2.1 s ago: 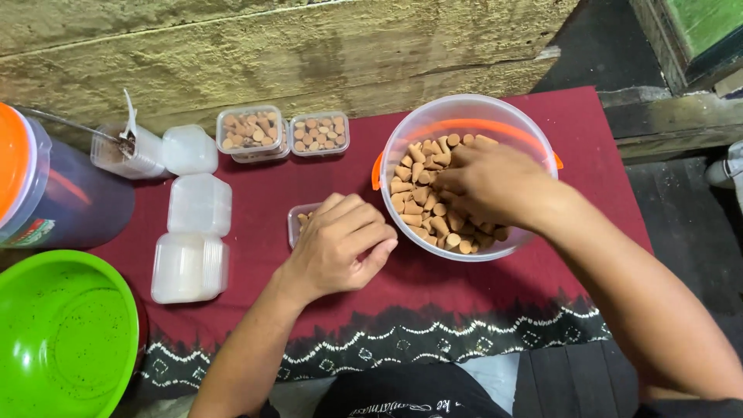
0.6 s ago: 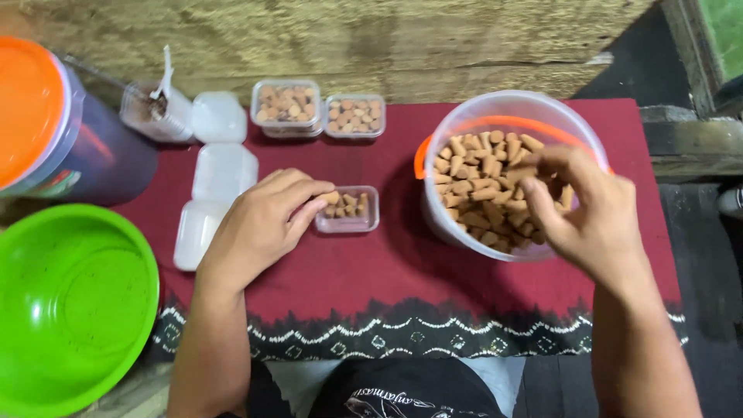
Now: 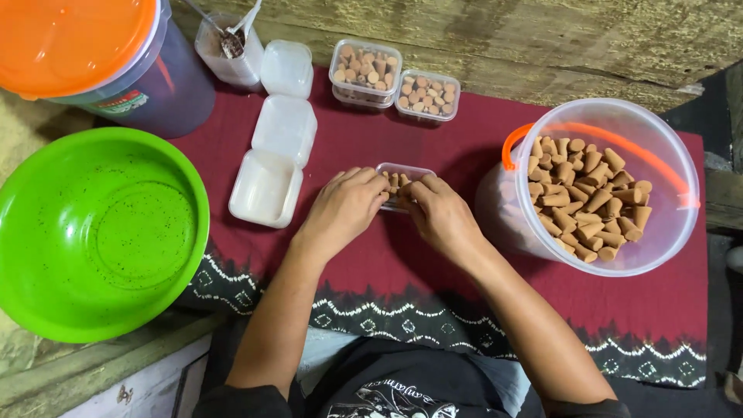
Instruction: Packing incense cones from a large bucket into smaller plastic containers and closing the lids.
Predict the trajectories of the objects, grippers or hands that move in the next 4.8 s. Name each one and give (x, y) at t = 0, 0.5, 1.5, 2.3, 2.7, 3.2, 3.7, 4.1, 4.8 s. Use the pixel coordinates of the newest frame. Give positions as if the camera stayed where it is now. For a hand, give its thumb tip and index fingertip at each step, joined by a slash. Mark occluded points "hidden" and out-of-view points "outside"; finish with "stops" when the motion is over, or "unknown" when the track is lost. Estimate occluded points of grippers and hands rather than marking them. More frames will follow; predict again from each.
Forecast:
brown incense cone: hidden hidden hidden hidden hidden hidden hidden (457, 146) (406, 183)
left hand: (384, 199)/(383, 192) (380, 199)/(384, 185) (371, 215)/(374, 202) (364, 213)/(357, 212) (395, 258)/(379, 257) (564, 205)/(555, 199) (556, 178)/(557, 182) (457, 149)/(462, 141) (403, 203)/(406, 197)
right hand: (403, 204)/(404, 197) (395, 203)/(393, 195) (409, 206)/(405, 202) (427, 223)/(426, 222) (638, 254)/(637, 255) (594, 176)/(577, 172) (634, 172)/(625, 137) (640, 177)/(635, 160) (424, 209)/(424, 206)

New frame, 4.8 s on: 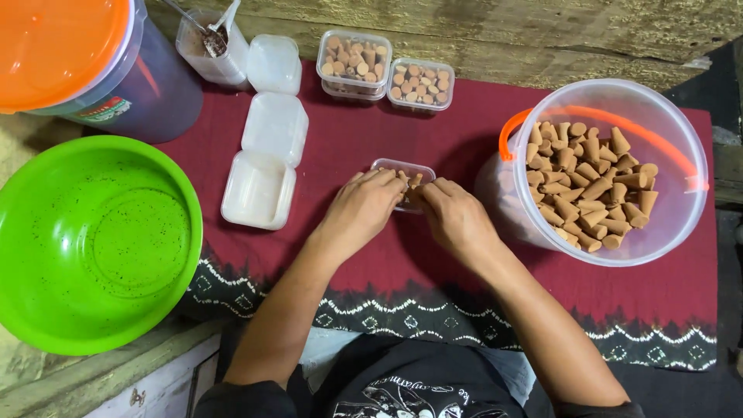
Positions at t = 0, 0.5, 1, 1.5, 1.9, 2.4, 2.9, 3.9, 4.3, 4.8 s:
small clear plastic container: (403, 185) (402, 184) (418, 175) (418, 175) (418, 175) (418, 175) (410, 180) (397, 187) stops
brown incense cone: hidden hidden hidden hidden hidden hidden (637, 158) (458, 181) (412, 187) (408, 188)
left hand: (400, 198)/(403, 191) (400, 199)/(402, 190) (400, 188)/(400, 186) (479, 203)/(479, 209) (530, 160)/(518, 167) (550, 153)/(539, 167) (529, 150)/(546, 135) (381, 187)/(385, 169) stops
right hand: (421, 203)/(422, 200) (409, 208)/(411, 200) (423, 229)/(437, 233) (636, 233)/(643, 226) (568, 160)/(559, 160) (569, 168)/(564, 149) (633, 173)/(644, 165) (428, 191)/(427, 178) (426, 191)/(425, 179) (420, 191)/(423, 185)

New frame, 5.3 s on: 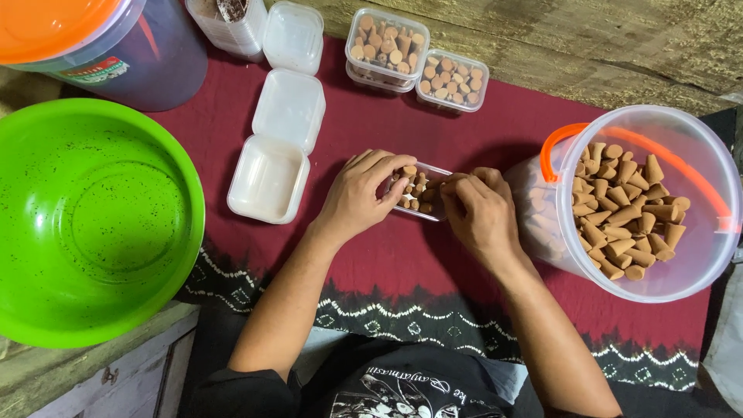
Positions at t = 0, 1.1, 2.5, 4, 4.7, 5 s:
brown incense cone: (410, 171) (443, 188) hidden hidden hidden hidden
left hand: (407, 180)/(414, 163) (423, 197)/(440, 180) (442, 237)/(449, 200) (431, 217)/(443, 199) (431, 219)/(447, 193) (435, 233)/(446, 185)
right hand: (447, 194)/(447, 190) (453, 214)/(454, 211) (481, 275)/(481, 266) (582, 206)/(558, 189) (629, 204)/(636, 197) (557, 275)/(548, 259)

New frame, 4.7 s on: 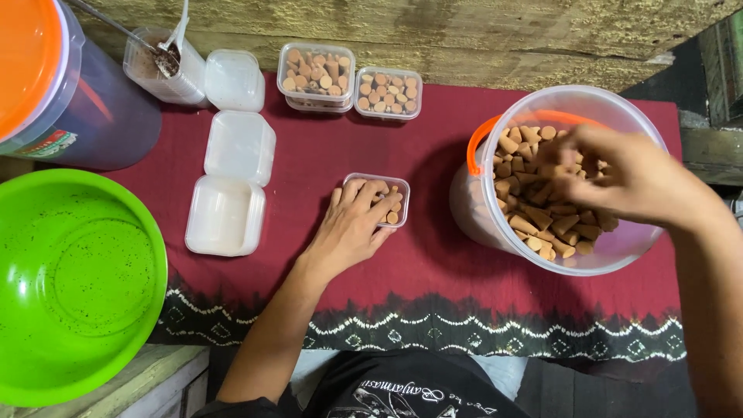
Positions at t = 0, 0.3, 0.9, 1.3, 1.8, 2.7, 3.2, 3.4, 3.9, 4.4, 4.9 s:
small clear plastic container: (376, 201) (379, 202) (378, 202) (377, 202) (379, 202) (393, 198) (393, 198) (393, 198) (393, 198) (393, 198) (373, 199)
left hand: (388, 225)/(398, 199) (395, 238)/(394, 191) (386, 234)/(387, 194) (386, 232)/(377, 211) (383, 225)/(377, 211) (366, 192)/(353, 207) (532, 171)/(533, 171) (512, 165)/(517, 167) (525, 163)/(537, 151) (354, 194)/(359, 179) (364, 199)/(363, 196)
right hand: (562, 181)/(568, 173) (485, 261)/(475, 248) (410, 204)/(411, 194) (400, 201)/(405, 190) (407, 198)/(401, 199) (541, 340)/(523, 311) (561, 192)/(549, 173) (575, 176)/(566, 164) (652, 212)/(647, 179) (413, 263)/(407, 248) (387, 199)/(385, 186)

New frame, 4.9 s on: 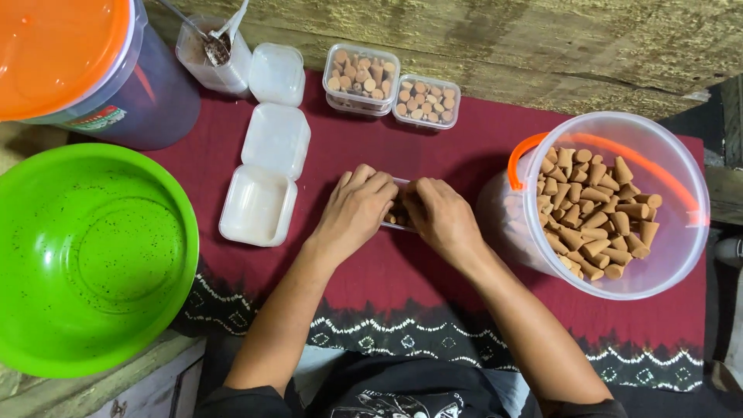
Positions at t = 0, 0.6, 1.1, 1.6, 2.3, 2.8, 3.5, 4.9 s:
left hand: (389, 204)/(389, 200) (386, 202)/(381, 200) (360, 186)/(372, 181) (410, 241)/(422, 243) (541, 206)/(554, 217) (554, 201)/(559, 207) (585, 188)/(578, 193) (397, 195)/(398, 188)
right hand: (411, 206)/(411, 193) (400, 202)/(405, 201) (461, 256)/(460, 243) (607, 206)/(599, 181) (565, 179)/(563, 171) (606, 181)/(589, 166) (643, 181)/(637, 148) (454, 288)/(457, 272)

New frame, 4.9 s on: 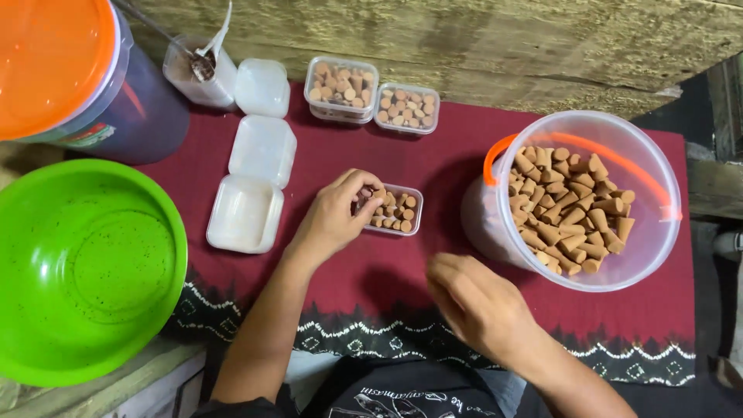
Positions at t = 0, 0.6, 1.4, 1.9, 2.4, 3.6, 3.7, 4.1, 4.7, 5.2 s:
brown incense cone: hidden hidden hidden hidden hidden hidden hidden hidden (611, 205) (408, 214)
left hand: (377, 198)/(377, 192) (399, 208)/(398, 208) (367, 193)/(366, 193) (362, 200)/(364, 200) (368, 243)/(369, 246) (517, 169)/(506, 172) (513, 172)/(502, 177) (526, 183)/(517, 193) (455, 195)/(449, 191) (364, 215)/(375, 205)
right hand: (429, 286)/(430, 271) (417, 216)/(423, 208) (401, 215)/(401, 213) (464, 294)/(460, 280) (540, 211)/(524, 193) (611, 188)/(625, 174) (614, 188)/(628, 172) (614, 191)/(626, 173) (634, 217)/(634, 205) (407, 229)/(403, 216)

